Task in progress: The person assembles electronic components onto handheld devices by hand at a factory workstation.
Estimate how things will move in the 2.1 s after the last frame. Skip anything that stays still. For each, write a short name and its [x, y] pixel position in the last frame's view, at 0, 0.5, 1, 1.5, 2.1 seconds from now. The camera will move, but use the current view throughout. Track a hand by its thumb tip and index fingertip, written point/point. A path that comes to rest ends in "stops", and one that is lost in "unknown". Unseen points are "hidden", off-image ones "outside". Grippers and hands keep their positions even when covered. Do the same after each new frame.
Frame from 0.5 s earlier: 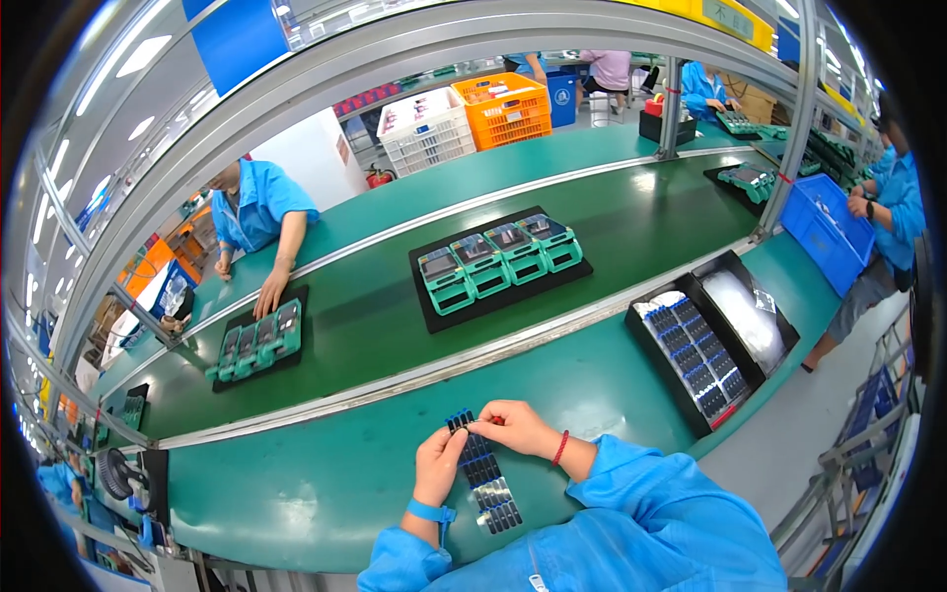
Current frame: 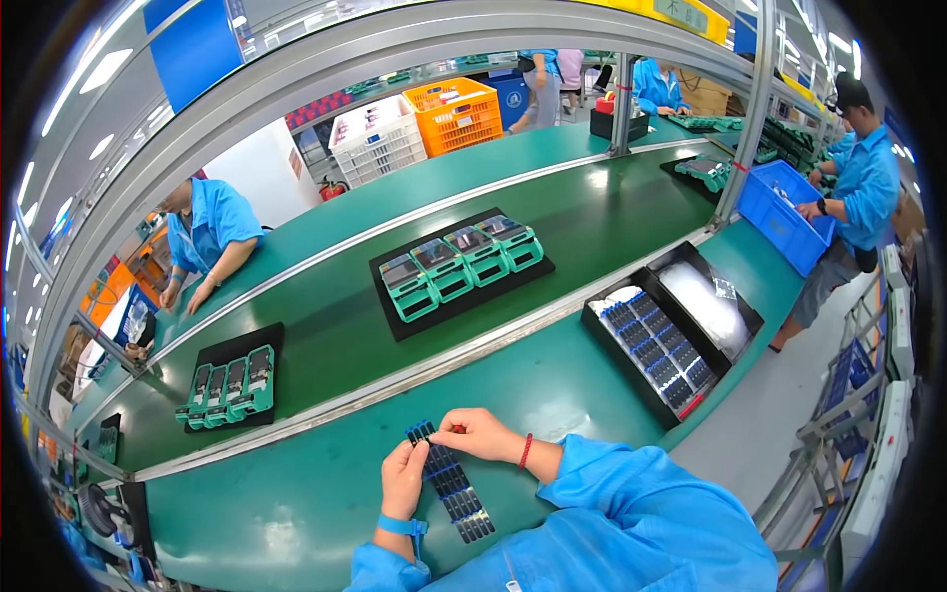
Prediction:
sheet of black adhesive pads with blue tabs: [448, 482] [443, 485] [428, 493] [411, 497] [400, 500]
left hand: [424, 445]/[420, 463] [417, 448]/[415, 465] [403, 455]/[405, 465] [385, 460]/[393, 465] [373, 462]/[377, 474]
right hand: [434, 437]/[444, 438] [426, 442]/[435, 443] [412, 449]/[424, 449] [396, 455]/[409, 454] [384, 459]/[398, 459]

